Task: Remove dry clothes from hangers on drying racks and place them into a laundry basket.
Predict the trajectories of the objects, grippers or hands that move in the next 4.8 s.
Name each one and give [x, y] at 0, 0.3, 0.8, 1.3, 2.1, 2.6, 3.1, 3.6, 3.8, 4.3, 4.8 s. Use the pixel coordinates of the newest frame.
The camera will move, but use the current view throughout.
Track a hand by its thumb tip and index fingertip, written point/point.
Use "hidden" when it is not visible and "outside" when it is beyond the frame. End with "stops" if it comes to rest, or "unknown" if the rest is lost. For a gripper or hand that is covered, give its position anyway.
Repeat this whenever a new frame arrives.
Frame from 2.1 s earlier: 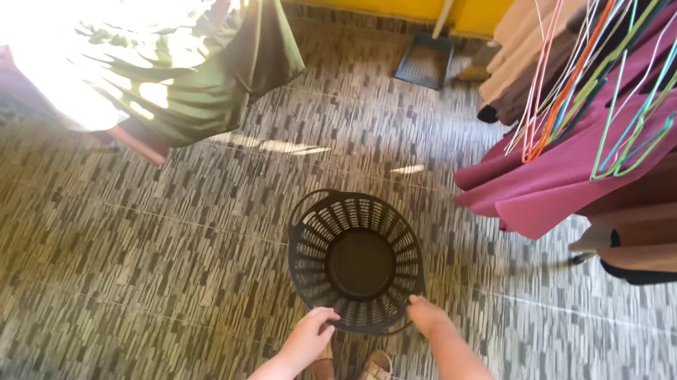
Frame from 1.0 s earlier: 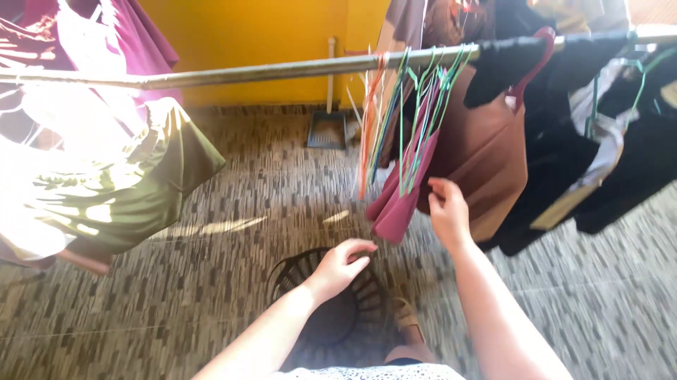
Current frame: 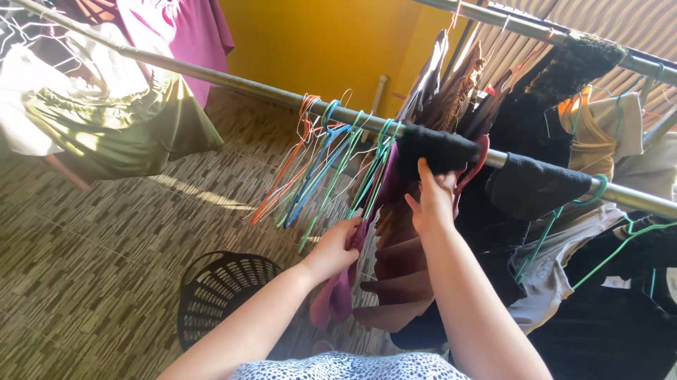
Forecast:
purple garment: [347, 269] [344, 267] [338, 273] [333, 266] [324, 281] [319, 287] [287, 289] [266, 307] [277, 300] [264, 330] [255, 324]
black sock: [436, 151] [437, 147] [480, 202] [524, 177] [203, 307] [203, 307] hidden hidden hidden hidden hidden
black sock: [537, 186] [537, 186] [564, 186] [549, 171] [210, 313] [210, 313] hidden hidden hidden hidden hidden
green wire hanger: [376, 179] [376, 179] [376, 179] [376, 179] [376, 179] [353, 205] [356, 205] [414, 189] [416, 195] [392, 220] [362, 203]
left hand: [355, 250]/[360, 219] [357, 250]/[348, 240] [355, 248]/[347, 244] [328, 259]/[322, 250] [293, 294]/[297, 286] [284, 284]/[281, 282] [209, 283]/[212, 281] [224, 284]/[230, 286] [261, 285]/[263, 283] [223, 274]/[230, 276] [229, 305]/[226, 311]
right hand: [421, 162]/[439, 159] [430, 178]/[444, 184] [504, 188]/[532, 156] [547, 192]/[553, 185] [232, 269]/[234, 250] [300, 257]/[318, 249] [327, 224]/[346, 227] [430, 168]/[420, 190] [466, 156]/[446, 181] [371, 217]/[386, 222] [333, 273]/[330, 265]

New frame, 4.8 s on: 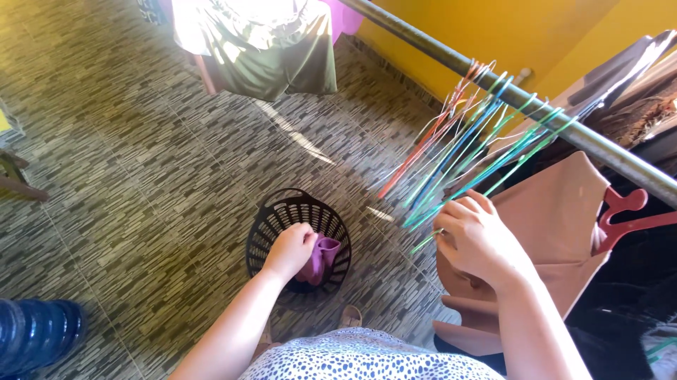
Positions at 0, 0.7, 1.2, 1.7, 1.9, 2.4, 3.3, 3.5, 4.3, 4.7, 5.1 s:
green wire hanger: [492, 185] [489, 168] stops
pinkish-brown garment: [545, 227] [545, 227] [545, 227] [517, 270] [517, 288] [523, 269] [477, 229] [490, 220] [470, 213] [461, 220] [433, 238]
red plastic hanger: [624, 220] [624, 220] [624, 220] [639, 216] [635, 223] [622, 214] [591, 200] [570, 205] [545, 208] [533, 211] [534, 239]
left hand: [313, 231]/[309, 235] [370, 239]/[372, 230] [507, 270]/[510, 259] [569, 240]/[561, 228] [569, 241]/[550, 235] [563, 238]/[539, 240] [506, 253]/[499, 248] [505, 282]/[497, 270] [457, 280]/[458, 275] [445, 270]/[439, 263] [432, 245]/[432, 241]
right hand: [438, 237]/[436, 229] [486, 261]/[498, 244] [572, 246]/[616, 227] [540, 256]/[560, 254] [532, 273]/[562, 276] [539, 270]/[551, 266] [511, 208]/[536, 207] [542, 197]/[556, 199] [541, 187]/[553, 185] [540, 191]/[553, 190] [548, 195]/[546, 191]

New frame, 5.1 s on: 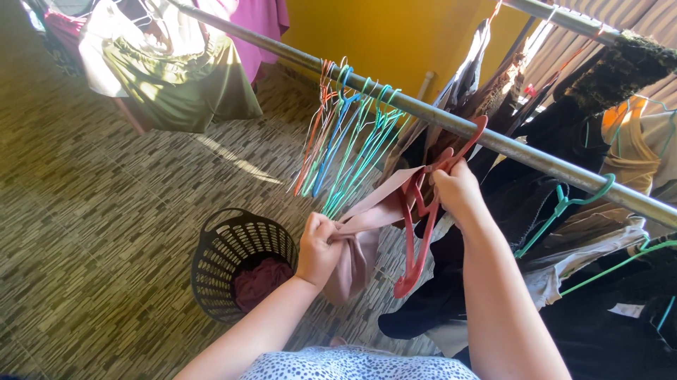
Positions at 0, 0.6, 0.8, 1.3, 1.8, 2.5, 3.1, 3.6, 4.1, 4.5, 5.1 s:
pinkish-brown garment: [360, 232] [319, 244] [269, 244] [230, 243] [186, 223] [270, 271] stops
red plastic hanger: [423, 211] [439, 209] [439, 206] [440, 187] [447, 169] [447, 169] [447, 169] [447, 169] [447, 169] [449, 153] [448, 162]
black long-sleeved garment: [508, 216] [508, 216] [508, 216] [508, 216] [508, 216] [508, 216] [508, 216] [506, 277] [469, 292] [427, 303] [452, 331]
teal plastic hanger: [555, 211] [555, 211] [555, 211] [555, 211] [555, 211] [555, 211] [555, 211] [552, 199] [499, 209] [469, 172] [465, 170]
left hand: [343, 236]/[339, 233] [296, 211]/[296, 212] [214, 199]/[212, 204] [166, 198]/[159, 203] [114, 170]/[103, 173] [280, 219]/[275, 194] [465, 274]/[470, 258] [517, 249]/[504, 236] [474, 247]/[481, 213] [436, 231]/[448, 203] [430, 240]/[442, 207]
right hand: [436, 171]/[435, 167] [440, 182]/[447, 179] [441, 184]/[457, 173] [441, 193]/[469, 184] [406, 217]/[432, 211] [389, 230]/[414, 219] [475, 264]/[521, 247] [471, 314]/[470, 303] [503, 249]/[506, 227] [467, 279]/[470, 264] [533, 291]/[574, 270]

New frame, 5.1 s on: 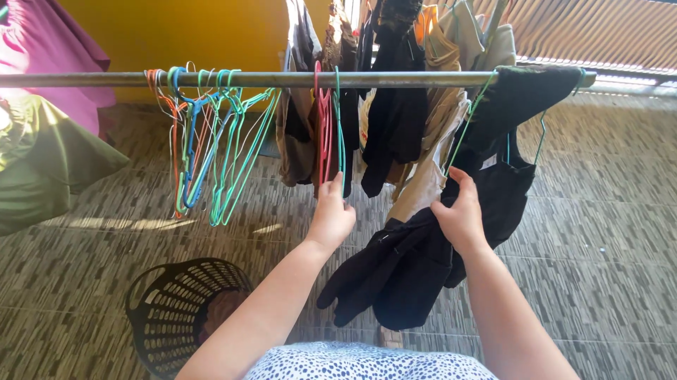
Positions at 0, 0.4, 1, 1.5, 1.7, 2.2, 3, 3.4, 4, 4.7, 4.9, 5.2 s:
red plastic hanger: [324, 132] [294, 152] stops
black long-sleeved garment: [397, 269] [424, 285] [443, 259] [434, 261] [420, 274] [269, 342] [211, 337] stops
teal plastic hanger: [341, 132] [315, 144] stops
black and camouflage sock: [524, 97] [524, 97] [524, 97] [500, 136] [450, 200] [170, 255] hidden hidden hidden hidden hidden hidden
light grey garment: [425, 179] [425, 179] [425, 179] [425, 179] [425, 179] [425, 179] [425, 179] [425, 179] [410, 196] [427, 215] [427, 220] [410, 223]
light green wire hanger: [468, 125] [468, 125] [425, 125] [414, 148] [434, 124] [434, 132] [434, 141] [434, 141] [412, 148] [423, 173] [428, 176] [399, 175]
left hand: [345, 206]/[340, 173] [419, 186]/[414, 163] [443, 152]/[438, 148] [445, 201]/[447, 184] [408, 237]/[412, 200] [122, 359]/[87, 347] [116, 341]/[96, 330] [373, 223]/[364, 207] [420, 202]/[407, 163] [433, 166]/[430, 183] [436, 161]/[435, 177] [421, 146]/[425, 156]
right hand: [436, 201]/[453, 169] [457, 255]/[431, 227] [462, 179]/[475, 156] [469, 199]/[477, 175] [427, 220]/[427, 202] [168, 268]/[179, 236] [190, 327]/[184, 303] [392, 194]/[391, 185] [412, 221]/[409, 208] [428, 278]/[434, 274] [428, 281]/[429, 273] [434, 262]/[431, 255]

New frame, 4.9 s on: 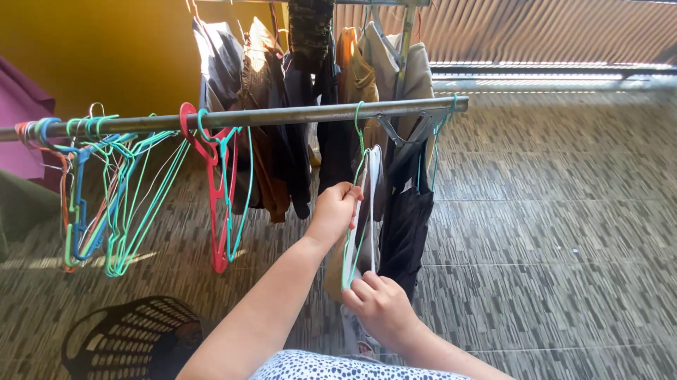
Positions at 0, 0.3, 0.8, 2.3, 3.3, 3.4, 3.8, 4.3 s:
light grey garment: [362, 243] [354, 245] [357, 309] [133, 378] stops
light green wire hanger: [355, 201] [324, 203] [330, 199] [275, 223] stops
black sleeveless top: [407, 232] [407, 232] [407, 232] [407, 232] [407, 232] [353, 283] [368, 245] [394, 224]
teal wire hanger: [436, 148] [436, 148] [436, 148] hidden [380, 174] [380, 172] [371, 183] [378, 184]
left hand: [358, 186]/[360, 201] [339, 174]/[346, 182] [319, 224]/[322, 205] outside [381, 215]/[372, 197] [382, 214]/[380, 205] [375, 203]/[376, 206] [383, 193]/[383, 197]
right hand: [354, 307]/[353, 299] [368, 285]/[363, 278] [355, 289]/[344, 276] outside/[19, 363] [362, 244]/[372, 216] [355, 250]/[367, 224] [355, 307]/[365, 281] [377, 307]/[378, 305]

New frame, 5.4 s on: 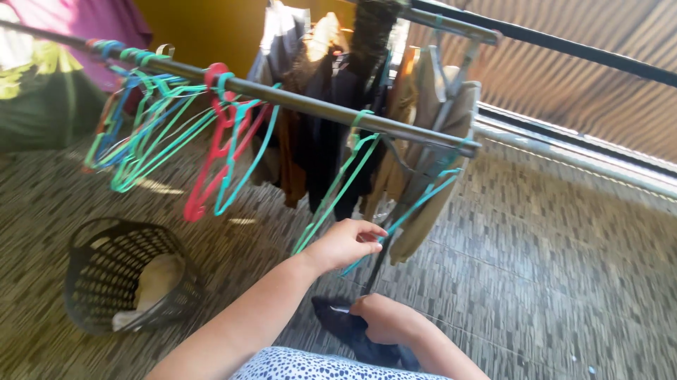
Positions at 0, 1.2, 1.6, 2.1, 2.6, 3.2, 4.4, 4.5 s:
black sleeveless top: [354, 332] outside [65, 323] [65, 323] hidden hidden hidden hidden
teal wire hanger: [410, 211] hidden [392, 140] stops
beige-grey trousers: [442, 169] [442, 169] [442, 169] [442, 169] [442, 169] [442, 169] [423, 109] [412, 116]
left hand: [379, 246]/[383, 234] outside [66, 233]/[75, 208] [396, 155]/[407, 129] [513, 94]/[512, 85] [450, 78]/[439, 70] [419, 94]/[405, 100] [408, 94]/[397, 105]
right hand: [374, 328]/[355, 320] [29, 236]/outside [133, 238]/[108, 202] [457, 185]/[464, 155] [556, 159]/[559, 142] [486, 86]/[480, 68] [393, 43]/[384, 28] [381, 38]/[375, 28]

